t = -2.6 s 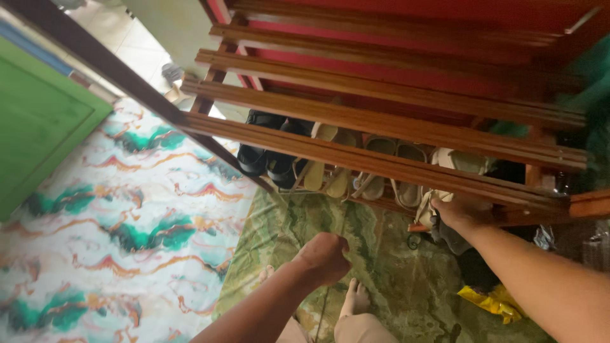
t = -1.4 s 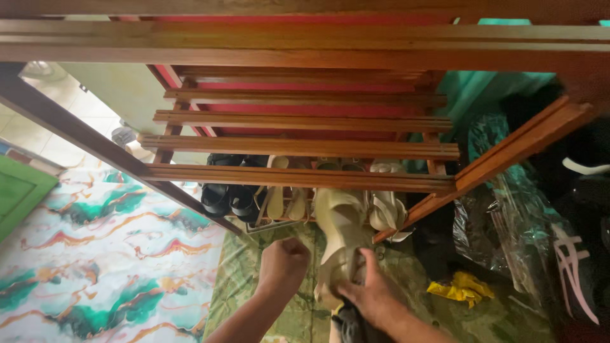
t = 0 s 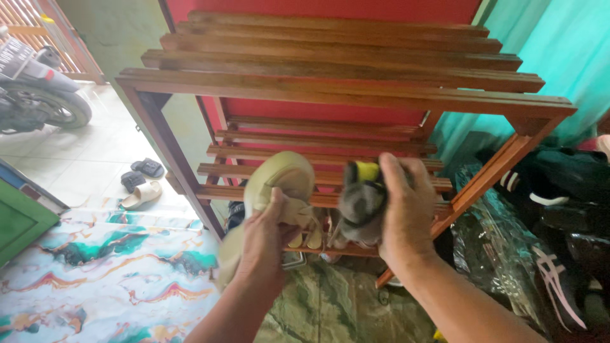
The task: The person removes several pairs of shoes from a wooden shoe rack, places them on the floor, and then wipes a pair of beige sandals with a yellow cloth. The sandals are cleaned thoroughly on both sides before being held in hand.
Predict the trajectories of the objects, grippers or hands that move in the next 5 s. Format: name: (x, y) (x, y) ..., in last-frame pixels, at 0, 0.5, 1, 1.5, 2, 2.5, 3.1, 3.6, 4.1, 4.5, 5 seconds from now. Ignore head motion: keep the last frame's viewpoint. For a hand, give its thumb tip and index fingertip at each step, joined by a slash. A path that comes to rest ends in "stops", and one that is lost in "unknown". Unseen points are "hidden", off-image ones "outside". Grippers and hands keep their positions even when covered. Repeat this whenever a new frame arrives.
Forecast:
beige wedge sandal: (272, 210) (284, 218) (261, 205) (237, 176) (197, 138) (193, 96) (217, 100) (253, 108) (344, 119) (320, 95) (285, 133)
gray and yellow cloth: (363, 202) (343, 235) (356, 191) (304, 264) (300, 255) (306, 256) (313, 153) (338, 114) (412, 98) (381, 133) (339, 142)
left hand: (278, 192)/(292, 202) (278, 195)/(312, 217) (270, 185)/(287, 196) (199, 151)/(229, 143) (112, 101)/(149, 85) (91, 69)/(108, 50) (131, 64)/(187, 50) (186, 71)/(242, 57) (299, 86)/(345, 79) (257, 72)/(309, 68) (218, 112)/(259, 99)
right hand: (378, 165)/(374, 171) (309, 239)/(294, 213) (349, 153)/(342, 164) (279, 221)/(284, 216) (288, 239)/(276, 215) (295, 215)/(286, 189) (325, 140)/(328, 102) (363, 91)/(361, 70) (428, 91)/(417, 74) (397, 120)/(387, 104) (362, 146)/(352, 131)

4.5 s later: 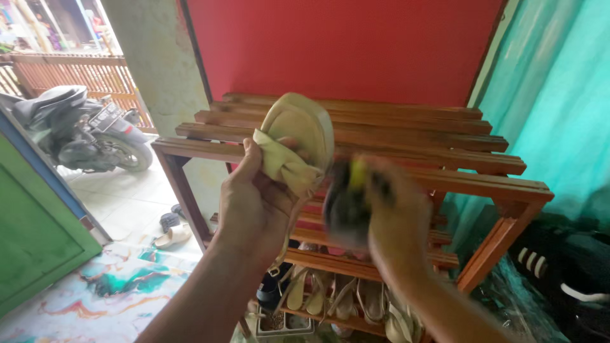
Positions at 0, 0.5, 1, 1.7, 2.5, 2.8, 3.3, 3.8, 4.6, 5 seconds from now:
beige wedge sandal: (294, 167) (271, 193) (284, 182) (300, 179) (293, 188) (282, 211) (312, 221) (328, 243) (307, 257) (314, 261)
gray and yellow cloth: (353, 200) (324, 203) (333, 215) (302, 230) (357, 200) (333, 238) (318, 267) (352, 278) (392, 282) (375, 248)
left hand: (245, 148)/(286, 147) (220, 172)/(253, 165) (237, 167)/(264, 159) (261, 162)/(291, 156) (294, 169)/(321, 182) (305, 185)/(325, 215) (309, 193)/(326, 222) (299, 220)/(309, 236) (261, 254)/(289, 265) (294, 261)/(309, 253)
right hand: (365, 191)/(360, 176) (343, 210)/(339, 195) (338, 211)/(344, 197) (300, 223)/(321, 190) (386, 176)/(382, 183) (310, 212)/(331, 208) (299, 222)/(317, 205) (345, 225)/(354, 223) (373, 247)/(377, 231) (362, 209)/(372, 203)

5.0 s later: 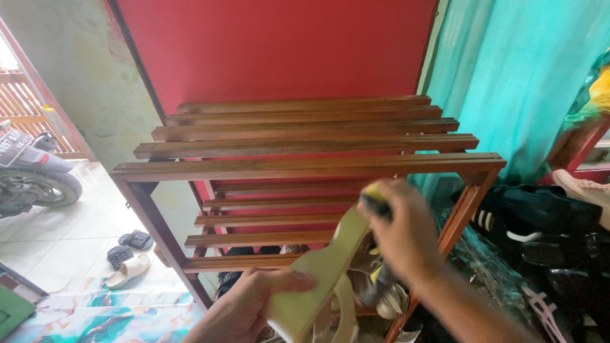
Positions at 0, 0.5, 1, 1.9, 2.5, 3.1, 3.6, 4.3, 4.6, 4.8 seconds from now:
beige wedge sandal: (329, 272) (328, 270) (332, 276) (341, 287) (334, 283) (334, 283) (337, 279) (333, 275) (338, 276) (330, 279)
gray and yellow cloth: (379, 243) (371, 261) (343, 238) (365, 218) (392, 186) (381, 250) (362, 246) (432, 279) (416, 264) (445, 241)
left hand: (312, 278)/(318, 263) (316, 278)/(325, 275) (325, 282)/(325, 280) (333, 287)/(338, 275) (328, 276)/(330, 273) (332, 276)/(322, 265) (333, 267)/(336, 274) (318, 273)/(323, 280) stops
right hand: (360, 208)/(367, 200) (353, 217)/(365, 209) (330, 233)/(342, 224) (379, 218)/(390, 181) (431, 121)/(421, 165) (380, 208)/(369, 179) (364, 216)/(371, 247) (412, 243)/(432, 241) (433, 226)/(447, 231) (431, 230)/(438, 223)

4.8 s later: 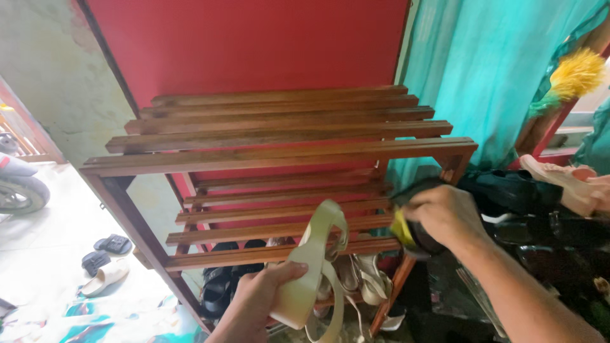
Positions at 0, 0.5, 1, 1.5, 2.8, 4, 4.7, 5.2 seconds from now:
beige wedge sandal: (310, 265) (317, 262) (336, 265) (332, 272) (345, 275) (323, 282) (336, 280) (334, 280)
gray and yellow cloth: (417, 224) (400, 225) (357, 218) (373, 262) (369, 243) (369, 216) (362, 214) (352, 234)
left hand: (303, 262)/(305, 270) (305, 259)/(305, 269) (329, 268)/(327, 270) (323, 277)/(317, 283) (343, 283)/(322, 286) (318, 276)/(315, 281) (330, 281)/(319, 282) (330, 288)/(321, 277)
right hand: (405, 214)/(411, 207) (428, 180)/(414, 183) (351, 200)/(345, 200) (376, 196)/(384, 216) (359, 186)/(362, 200) (323, 222)/(326, 224) (335, 213)/(372, 187) (355, 197)/(375, 198)

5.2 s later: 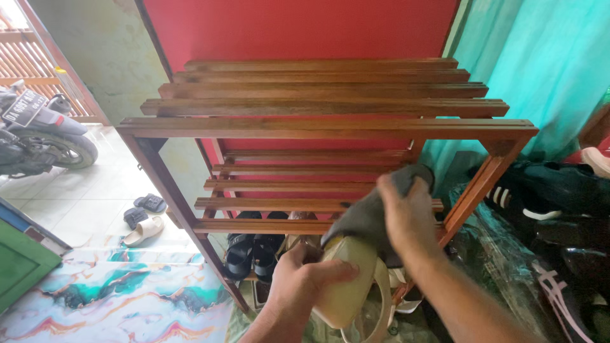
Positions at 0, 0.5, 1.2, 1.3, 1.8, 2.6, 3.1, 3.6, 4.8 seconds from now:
beige wedge sandal: (353, 262) (360, 260) (362, 245) (368, 248) (348, 232) (326, 231) (326, 230) (335, 238) (338, 243)
gray and yellow cloth: (376, 217) (390, 218) (397, 191) (430, 187) (408, 241) (357, 248) (371, 249) (371, 214) (353, 196)
left hand: (347, 269)/(339, 258) (340, 273)/(343, 265) (339, 261)/(353, 259) (336, 262)/(352, 260) (310, 235)/(332, 236) (298, 230)/(319, 243) (308, 228)/(326, 242) (318, 230)/(338, 239) (327, 231)/(346, 244)
right hand: (384, 178)/(405, 181) (407, 171)/(378, 187) (398, 176)/(379, 177) (389, 178)/(380, 175) (366, 258)/(365, 239) (347, 249)/(330, 254) (351, 258)/(343, 253) (347, 209)/(323, 232) (347, 165)/(323, 187)

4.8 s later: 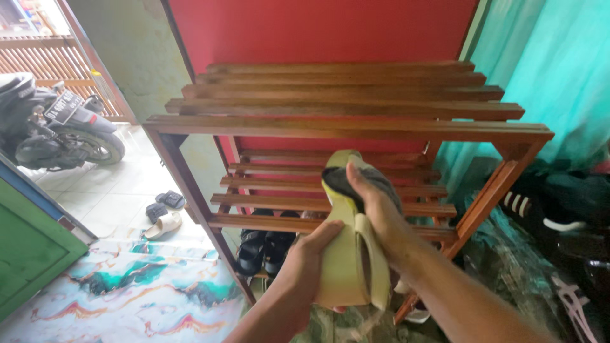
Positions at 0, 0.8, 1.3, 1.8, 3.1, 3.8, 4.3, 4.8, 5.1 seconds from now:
beige wedge sandal: (345, 233) (331, 215) (330, 239) (312, 243) (324, 206) (332, 211) (332, 212) (353, 229) (342, 235)
gray and yellow cloth: (362, 189) (379, 203) (386, 199) (359, 187) (345, 224) (348, 215) (342, 214) (376, 166) (377, 185)
left hand: (335, 222)/(353, 235) (319, 222)/(333, 231) (324, 223)/(333, 244) (311, 234)/(312, 250) (312, 190)/(328, 209) (313, 190)/(341, 201) (322, 200)/(341, 204) (344, 210)/(347, 225) (342, 207)/(338, 228)
right hand: (356, 157)/(333, 179) (369, 206)/(366, 201) (322, 212)/(340, 226) (320, 205)/(336, 235) (314, 226)/(328, 218) (326, 219)/(329, 212) (329, 228)/(325, 208) (353, 172)/(359, 177) (344, 194)/(354, 211)

